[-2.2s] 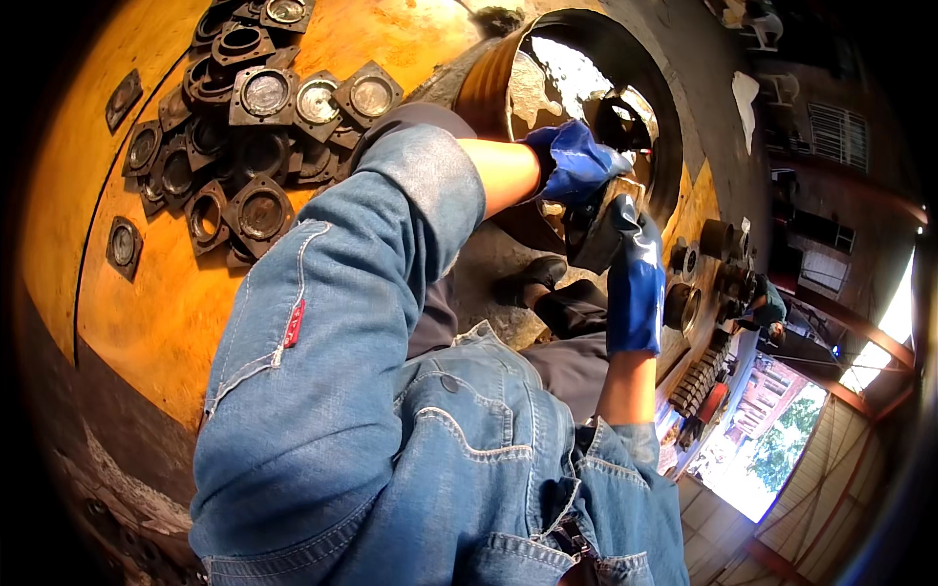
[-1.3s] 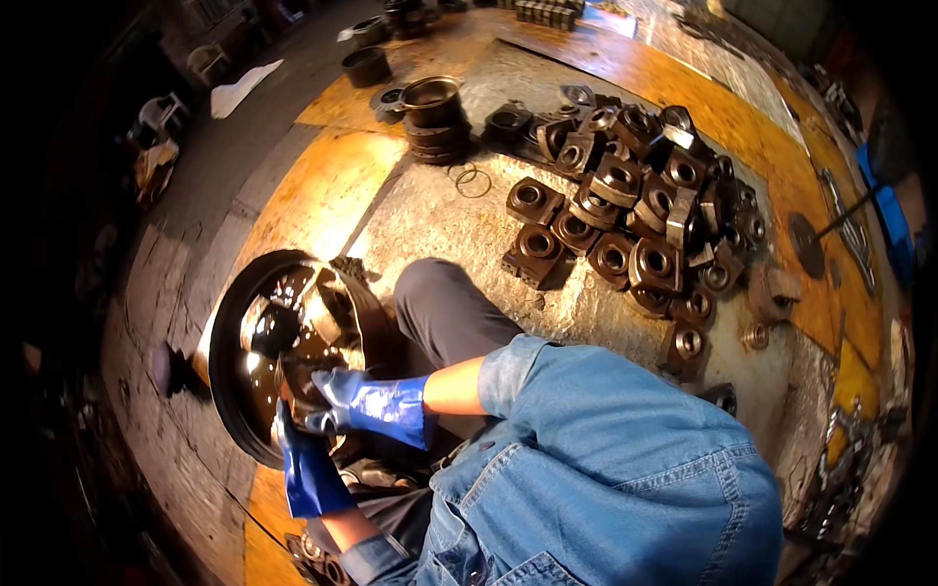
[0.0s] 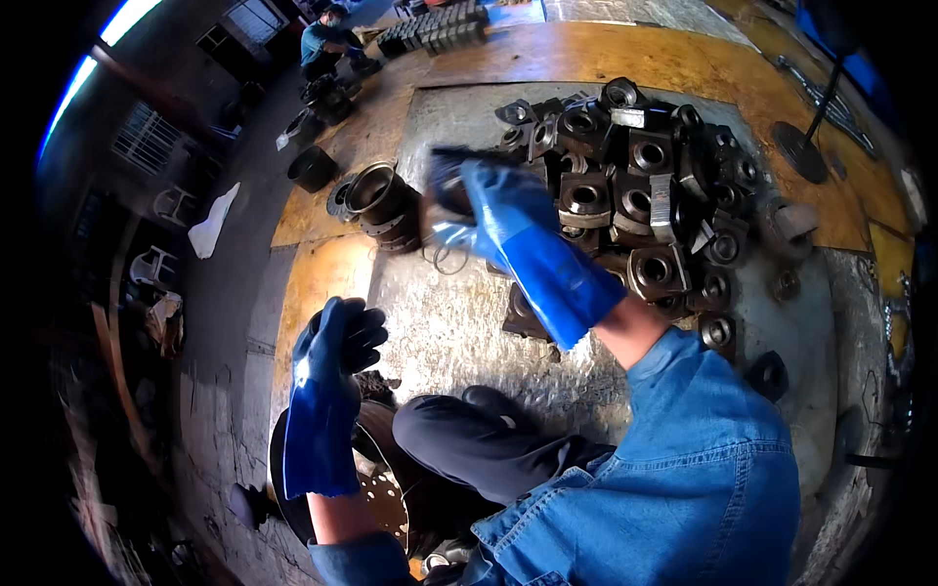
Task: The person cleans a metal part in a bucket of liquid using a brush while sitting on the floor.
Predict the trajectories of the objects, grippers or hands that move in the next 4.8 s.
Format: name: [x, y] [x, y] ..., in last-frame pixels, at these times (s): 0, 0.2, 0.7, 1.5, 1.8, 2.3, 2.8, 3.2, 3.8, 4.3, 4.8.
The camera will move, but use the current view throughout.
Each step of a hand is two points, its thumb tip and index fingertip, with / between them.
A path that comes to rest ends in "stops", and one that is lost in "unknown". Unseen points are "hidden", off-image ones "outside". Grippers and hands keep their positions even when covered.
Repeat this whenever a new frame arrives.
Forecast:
square metal bearing housing: hidden hidden [341, 461] [356, 441] [354, 446] [373, 475] [379, 512] [365, 517] [353, 512] stops
left hand: [337, 302]/[359, 303] [326, 434]/[334, 420] [375, 553]/[384, 541] [385, 443]/[369, 457] [383, 439]/[372, 445] [396, 496]/[380, 490] [364, 513]/[358, 498] [353, 515]/[346, 510] [376, 532]/[380, 528] [361, 518]/[375, 508] [345, 519]/[357, 513]
right hand: [437, 221]/[461, 184] [476, 270]/[495, 238] [368, 484]/[359, 459] [320, 423]/[325, 407] [322, 433]/[326, 417] [361, 450]/[356, 451] [404, 495]/[405, 489] [387, 507]/[390, 492] [429, 479]/[427, 477] [352, 462]/[352, 464] [378, 485]/[370, 483]

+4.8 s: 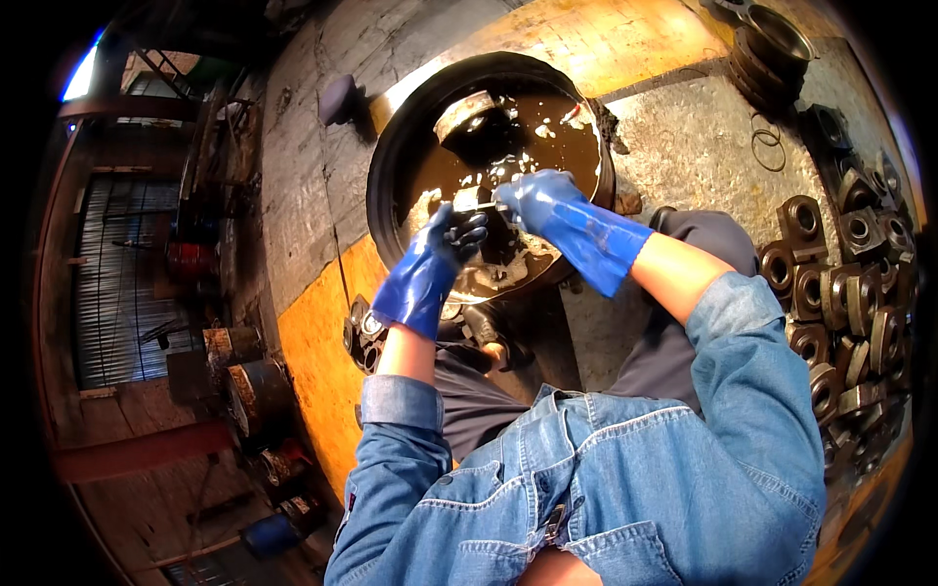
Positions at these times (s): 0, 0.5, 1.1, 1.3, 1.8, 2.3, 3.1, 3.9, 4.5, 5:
square metal bearing housing: [479, 208] [474, 211] [458, 228] [457, 231] [457, 228] [459, 227] [458, 223] [458, 224] [451, 226] [445, 233]
thin metal picking tool: [490, 207] [515, 196] [503, 224] [507, 229] [513, 223] [515, 225] [507, 219] [521, 248] [523, 242] hidden
left hand: [448, 208]/[463, 211] [486, 237]/[465, 236] [465, 242]/[456, 254] [458, 246]/[442, 251] [464, 247]/[453, 251] [469, 245]/[456, 248] [469, 245]/[460, 247] [467, 244]/[459, 246] [464, 240]/[457, 224] [436, 220]/[454, 229]
right hand: [527, 217]/[517, 205] [543, 208]/[542, 207] [539, 243]/[539, 233] [543, 251]/[540, 243] [542, 230]/[542, 224] [536, 222]/[548, 223] [521, 214]/[540, 220] [546, 245]/[554, 242] [552, 248]/[554, 243] [574, 242]/[592, 238]

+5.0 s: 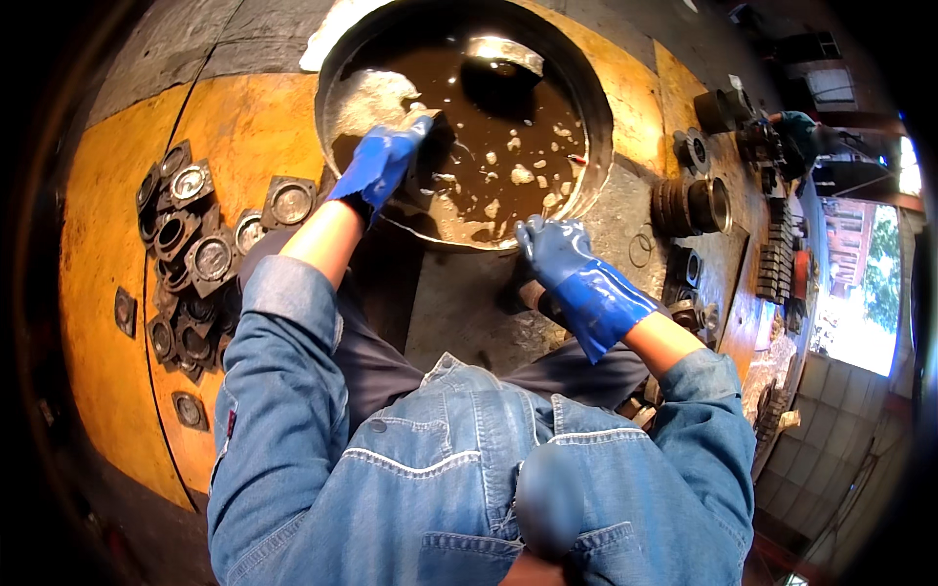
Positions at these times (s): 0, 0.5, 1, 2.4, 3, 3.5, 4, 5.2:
brush with red-tipped handle: [577, 160] [571, 139] [520, 150] [471, 119] [487, 141] [491, 122] [495, 143] [452, 192]
left hand: [427, 120]/[415, 139] [405, 124]/[413, 137] [397, 118]/[407, 133] [390, 117]/[374, 133] [398, 115]/[386, 134] [391, 115]/[379, 139] [393, 121]/[384, 139] [384, 129]/[383, 133]
right hand: [523, 232]/[531, 237] [571, 157]/[570, 146] [535, 163]/[543, 165] [460, 111]/[449, 118] [499, 131]/[484, 137] [495, 121]/[478, 111] [502, 138]/[491, 151] [443, 191]/[441, 204]

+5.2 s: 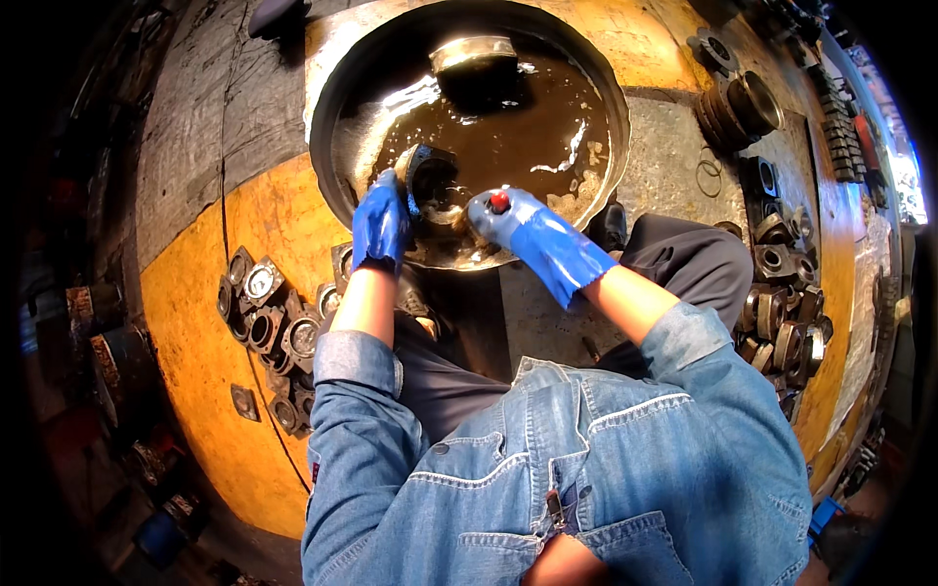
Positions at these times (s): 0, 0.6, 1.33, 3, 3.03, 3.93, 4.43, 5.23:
square metal bearing housing: [428, 179] [431, 178] [427, 185] [409, 199] [409, 196] [417, 190] [407, 192] [424, 183]
brush with red-tipped handle: [485, 209] [466, 153] [500, 147] [420, 206] [428, 216] [450, 171] [442, 186] [421, 191]
left hand: [396, 180]/[400, 181] [395, 172]/[401, 177] [395, 177]/[399, 178] [388, 200]/[389, 183] [386, 201]/[387, 183] [392, 189]/[390, 181] [378, 208]/[384, 182] [402, 172]/[409, 179]
right hand: [477, 211]/[481, 224] [477, 154]/[465, 144] [490, 145]/[490, 162] [443, 181]/[439, 175] [446, 195]/[442, 188] [450, 193]/[444, 190] [437, 174]/[423, 173] [438, 221]/[437, 214]

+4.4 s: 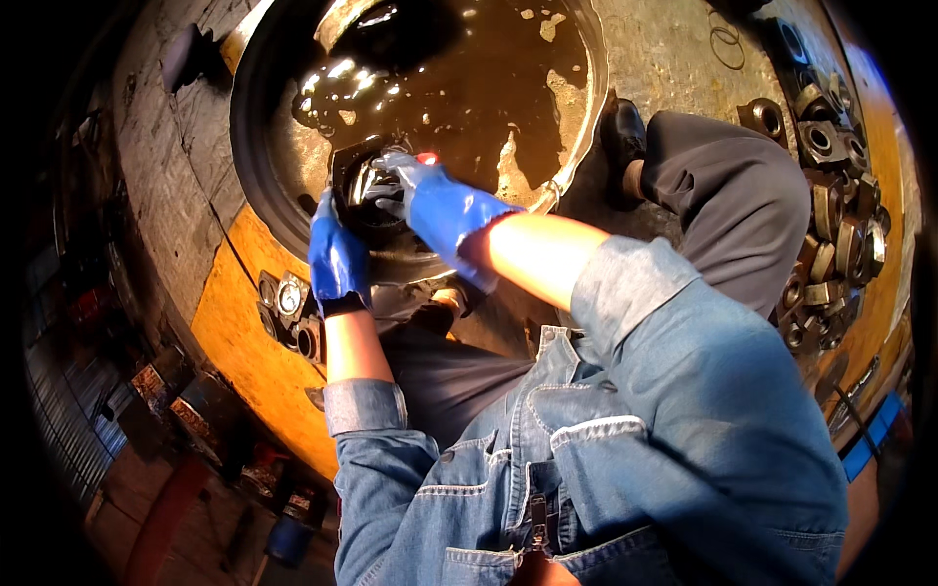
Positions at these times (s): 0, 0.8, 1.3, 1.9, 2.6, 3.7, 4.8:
brush with red-tipped handle: [400, 164] [375, 185] [380, 199] [392, 168] hidden [388, 161] [371, 179]
left hand: [344, 217]/[339, 185] [337, 186]/[357, 179] [334, 187]/[359, 181] [333, 178]/[360, 164] [334, 177]/[366, 166] [314, 174]/[346, 173] [319, 176]/[347, 169]
right hand: [388, 155]/[374, 159] [405, 212]/[405, 199] [425, 202]/[425, 197] [394, 146]/[392, 138] [421, 205]/[418, 191] [393, 140]/[383, 144] [408, 215]/[410, 204]

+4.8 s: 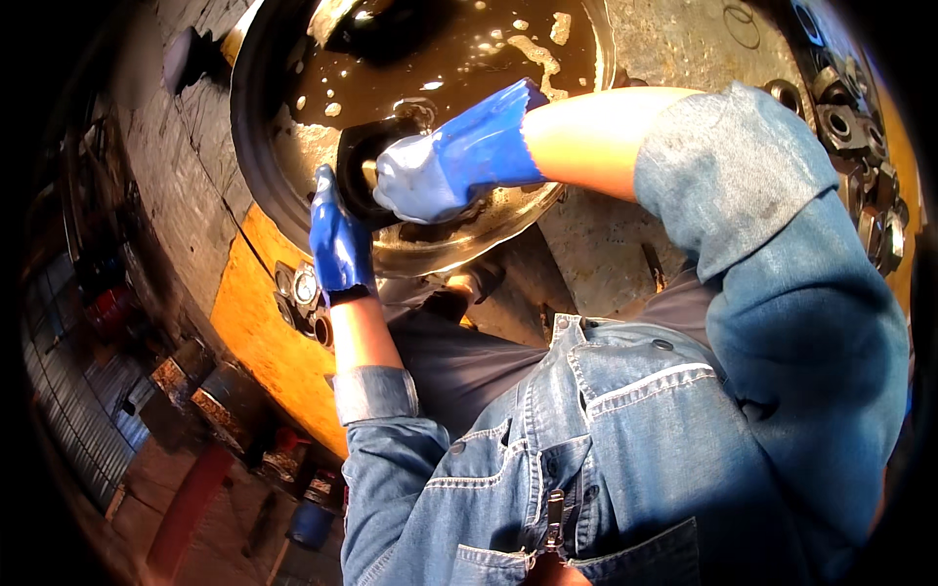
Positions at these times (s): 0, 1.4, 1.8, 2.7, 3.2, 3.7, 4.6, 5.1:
square metal bearing housing: [371, 168] [378, 155] [371, 159] [363, 164] [372, 153] [387, 133] [394, 127] [394, 122]
brush with red-tipped handle: [374, 171] [389, 155] [414, 178] [428, 159] [402, 130] [421, 140] [416, 128] [450, 116]
left hand: [320, 172]/[349, 162] [348, 156]/[364, 153] [348, 161]/[369, 157] [342, 155]/[382, 150] [351, 152]/[374, 151] [384, 137]/[382, 138] [386, 129]/[379, 136] [389, 124]/[381, 133]
right hand: [413, 206]/[415, 193] [399, 172]/[398, 164] [401, 202]/[401, 177] [436, 163]/[396, 159] [396, 150]/[415, 146] [437, 163]/[440, 142] [411, 158]/[420, 158] [447, 122]/[437, 107]

